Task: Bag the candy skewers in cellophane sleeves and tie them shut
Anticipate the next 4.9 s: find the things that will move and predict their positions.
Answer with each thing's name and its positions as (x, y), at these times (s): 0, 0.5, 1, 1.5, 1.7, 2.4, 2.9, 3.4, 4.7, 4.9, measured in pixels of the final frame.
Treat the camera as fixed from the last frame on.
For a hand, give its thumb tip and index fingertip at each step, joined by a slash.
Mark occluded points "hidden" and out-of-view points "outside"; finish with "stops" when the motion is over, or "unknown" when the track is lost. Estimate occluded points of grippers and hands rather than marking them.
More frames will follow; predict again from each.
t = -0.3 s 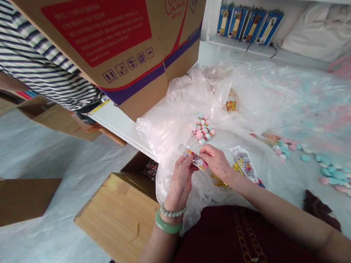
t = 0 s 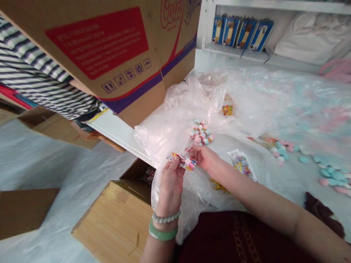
printed cellophane sleeve: (183, 161) (193, 160) (206, 157) (204, 155) (203, 155) (206, 160) (208, 159) (212, 158) (209, 159) (209, 159)
pastel candy skewer with pink base: hidden (226, 164) (229, 169) (228, 169) (227, 171) (226, 170) (224, 172) (222, 170) (215, 168) (215, 168)
left hand: (178, 156)/(179, 159) (190, 155)/(191, 155) (196, 152)/(199, 154) (196, 152)/(201, 154) (195, 152)/(200, 153) (206, 155)/(206, 159) (209, 155)/(208, 159) (212, 157)/(214, 158) (208, 156)/(210, 157) (209, 156)/(212, 157)
right hand: (191, 148)/(191, 149) (242, 177)/(239, 183) (251, 188)/(244, 191) (250, 189)/(242, 185) (251, 191)/(243, 188) (245, 185)/(243, 189) (242, 188)/(240, 190) (235, 186)/(235, 193) (228, 183)/(228, 189) (230, 185)/(226, 188)

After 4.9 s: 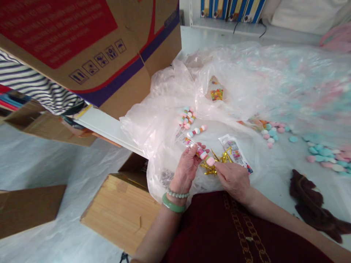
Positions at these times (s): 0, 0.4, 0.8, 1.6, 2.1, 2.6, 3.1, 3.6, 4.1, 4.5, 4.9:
pastel candy skewer with pink base: (203, 155) (203, 153) (200, 150) (199, 150) (197, 148) (194, 149) (198, 150) (198, 149) (199, 150) (199, 151) (196, 151)
left hand: (196, 144)/(200, 145) (194, 143)/(202, 146) (198, 144)/(206, 148) (197, 142)/(200, 148) (204, 146)/(206, 143) (192, 142)/(194, 141) (196, 142)/(201, 144) (193, 141)/(197, 143) (198, 142)/(201, 144) (199, 142)/(203, 144) (191, 141)/(196, 142)
right hand: (217, 169)/(215, 172) (216, 165)/(217, 167) (213, 164)/(215, 165) (214, 163)/(212, 166) (209, 160)/(211, 163) (210, 161)/(212, 164) (210, 160)/(209, 163) (212, 159)/(213, 166) (211, 161)/(210, 165) (209, 163)/(207, 164) (208, 165)/(206, 166)

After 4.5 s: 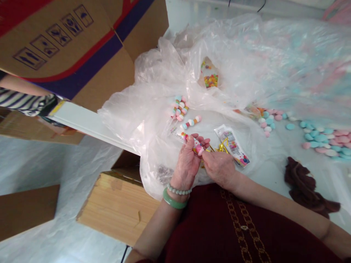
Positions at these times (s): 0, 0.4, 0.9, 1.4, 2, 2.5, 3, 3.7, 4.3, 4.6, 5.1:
printed cellophane sleeve: (191, 142) (187, 142) (189, 142) (187, 142) (190, 143) (189, 152) (187, 153) (191, 145) (184, 141) (190, 141) (195, 143)
pastel candy skewer with pink base: (194, 145) (190, 145) (191, 144) (189, 144) (193, 145) (193, 154) (191, 154) (192, 146) (186, 142) (190, 141) (195, 143)
left hand: (192, 136)/(197, 137) (184, 134)/(190, 135) (184, 135)/(189, 132) (179, 134)/(187, 133) (185, 135)/(188, 135) (189, 143)/(189, 145) (185, 144)/(188, 145) (189, 138)/(193, 139) (191, 138)/(192, 138) (201, 142)/(199, 141) (209, 146)/(210, 146)

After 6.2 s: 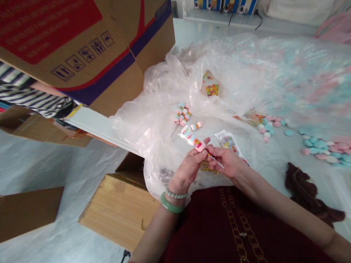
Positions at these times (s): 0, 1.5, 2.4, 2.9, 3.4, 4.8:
printed cellophane sleeve: (194, 141) (211, 139) (217, 141) hidden hidden (196, 164)
pastel candy skewer with pink base: (195, 142) (211, 139) (217, 141) hidden hidden (197, 162)
gold twist tie: hidden hidden (226, 167) (209, 164) hidden hidden
left hand: (209, 151)/(210, 145) (212, 149)/(209, 156) (214, 152)/(211, 160) (210, 166)/(209, 170) (202, 137)/(210, 148) (196, 166)/(198, 157)
right hand: (206, 148)/(207, 156) (213, 151)/(212, 155) (211, 157)/(209, 151) (216, 168)/(215, 171) unknown

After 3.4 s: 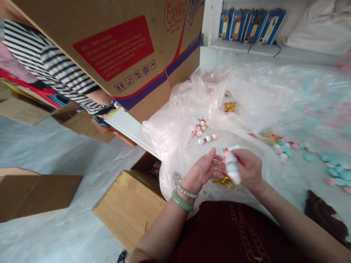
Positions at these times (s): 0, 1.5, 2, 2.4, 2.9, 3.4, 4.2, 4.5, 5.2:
printed cellophane sleeve: hidden (211, 172) (176, 165) (152, 161) hidden hidden hidden hidden hidden
pastel candy skewer with pink base: hidden (212, 171) (177, 162) (153, 156) hidden hidden hidden hidden hidden
printed cellophane sleeve: hidden (251, 164) (247, 163) (246, 166) (217, 163) (190, 160) (203, 150) (204, 149) (209, 153)
pastel candy skewer with pink tip: (207, 139) (207, 139) (207, 139) (207, 139) (207, 139) (207, 138) (235, 152) (225, 160) (222, 164)
left hand: (219, 148)/(224, 159) (210, 174)/(213, 166) unknown

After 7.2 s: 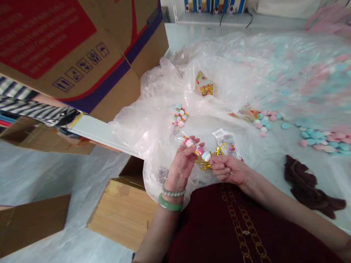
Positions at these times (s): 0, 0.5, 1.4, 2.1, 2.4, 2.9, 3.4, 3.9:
pastel candy skewer with pink tip: (199, 150) (195, 152) (195, 146) (194, 140) (191, 144) (190, 143) stops
left hand: (196, 145)/(195, 139) (186, 142)/(186, 140) (194, 141)/(198, 141) (209, 149)/(208, 152) (199, 143)/(203, 149) (206, 148)/(208, 147) (200, 141)/(205, 145) (204, 151)/(207, 153)
right hand: (212, 162)/(215, 164) (214, 159)/(216, 163) (205, 156)/(209, 161) (208, 155)/(201, 150) (211, 159)/(204, 152) (211, 156)/(201, 150) (204, 155)/(200, 152) (205, 150)/(207, 152)

